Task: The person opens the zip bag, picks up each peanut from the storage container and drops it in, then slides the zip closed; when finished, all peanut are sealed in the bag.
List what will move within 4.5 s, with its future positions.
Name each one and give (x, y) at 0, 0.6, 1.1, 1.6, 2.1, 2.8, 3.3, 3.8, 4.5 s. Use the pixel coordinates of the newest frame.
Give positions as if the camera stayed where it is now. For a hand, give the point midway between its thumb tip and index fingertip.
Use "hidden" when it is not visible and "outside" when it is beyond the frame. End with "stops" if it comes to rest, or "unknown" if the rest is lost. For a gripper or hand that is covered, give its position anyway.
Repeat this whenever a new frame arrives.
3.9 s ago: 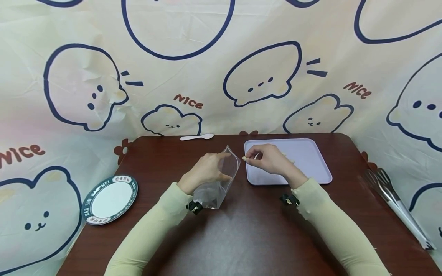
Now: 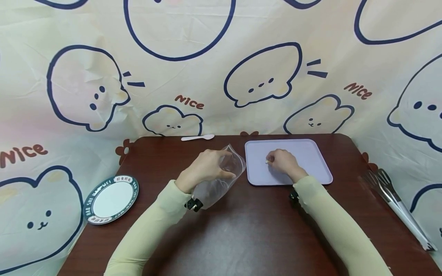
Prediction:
pale peanut: (267, 162) (268, 164) (259, 157) (248, 151) (239, 154) (211, 197) stops
right hand: (264, 161) (264, 164) (255, 157) (245, 153) (236, 156) (235, 156) (253, 148) (266, 156) (271, 161)

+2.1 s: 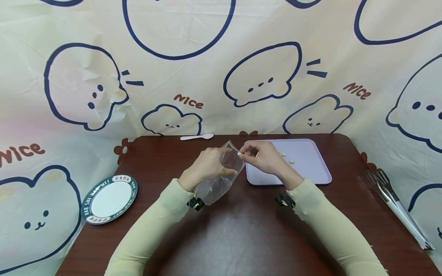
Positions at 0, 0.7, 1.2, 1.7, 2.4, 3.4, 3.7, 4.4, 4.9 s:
pale peanut: (239, 153) (210, 197) stops
pale peanut: hidden hidden hidden hidden (272, 160) (267, 157) (260, 153) (243, 153) hidden
right hand: (235, 156) (235, 156) (253, 148) (266, 156) (270, 161) (265, 159) (257, 156) (242, 156) (238, 157)

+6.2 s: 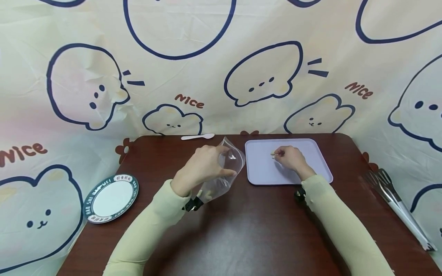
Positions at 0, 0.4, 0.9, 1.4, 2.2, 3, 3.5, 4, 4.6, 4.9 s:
pale peanut: (274, 157) (274, 157) (264, 157) (249, 157) hidden hidden hidden hidden hidden hidden
pale peanut: hidden hidden hidden hidden hidden hidden (273, 157) (273, 159) (256, 152) (247, 152)
right hand: (271, 156) (272, 156) (259, 156) (244, 158) (244, 158) (266, 155) (271, 157) (271, 160) (254, 153) (245, 155)

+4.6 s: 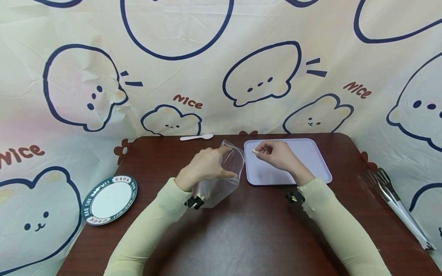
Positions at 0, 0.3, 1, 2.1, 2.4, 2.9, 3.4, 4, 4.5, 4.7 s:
pale peanut: (255, 152) (246, 152) (212, 200) stops
pale peanut: hidden hidden hidden hidden hidden (276, 155) (273, 156) (259, 153) (244, 156) (240, 160)
right hand: (253, 153) (244, 155) (237, 156) (270, 154) (272, 157) (274, 158) (271, 158) (256, 155) (242, 158) (240, 159)

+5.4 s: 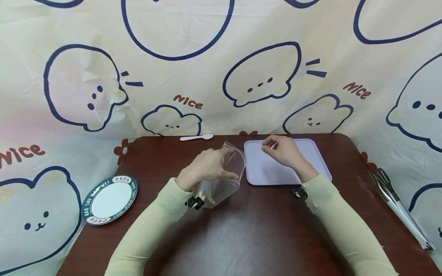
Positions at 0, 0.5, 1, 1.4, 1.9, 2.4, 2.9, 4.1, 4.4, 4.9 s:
pale peanut: (291, 161) (291, 161) (291, 161) (292, 161) (282, 155) (267, 150) (248, 156) hidden hidden hidden
right hand: (258, 147) (276, 152) (286, 159) (289, 162) (279, 156) (262, 152) (244, 158) (261, 144) (272, 148) (278, 152)

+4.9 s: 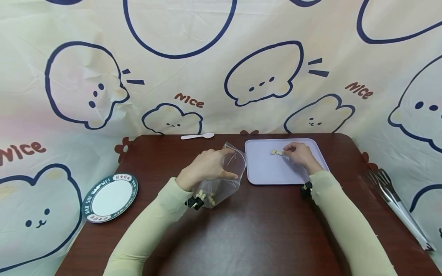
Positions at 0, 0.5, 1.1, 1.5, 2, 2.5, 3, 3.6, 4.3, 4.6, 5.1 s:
pale peanut: (283, 152) (283, 153) (283, 152) (273, 148) (256, 149) (242, 156) (214, 200) hidden hidden hidden hidden
right hand: (279, 152) (281, 153) (280, 152) (270, 149) (253, 151) (240, 158) (242, 156) (268, 147) (278, 153) stops

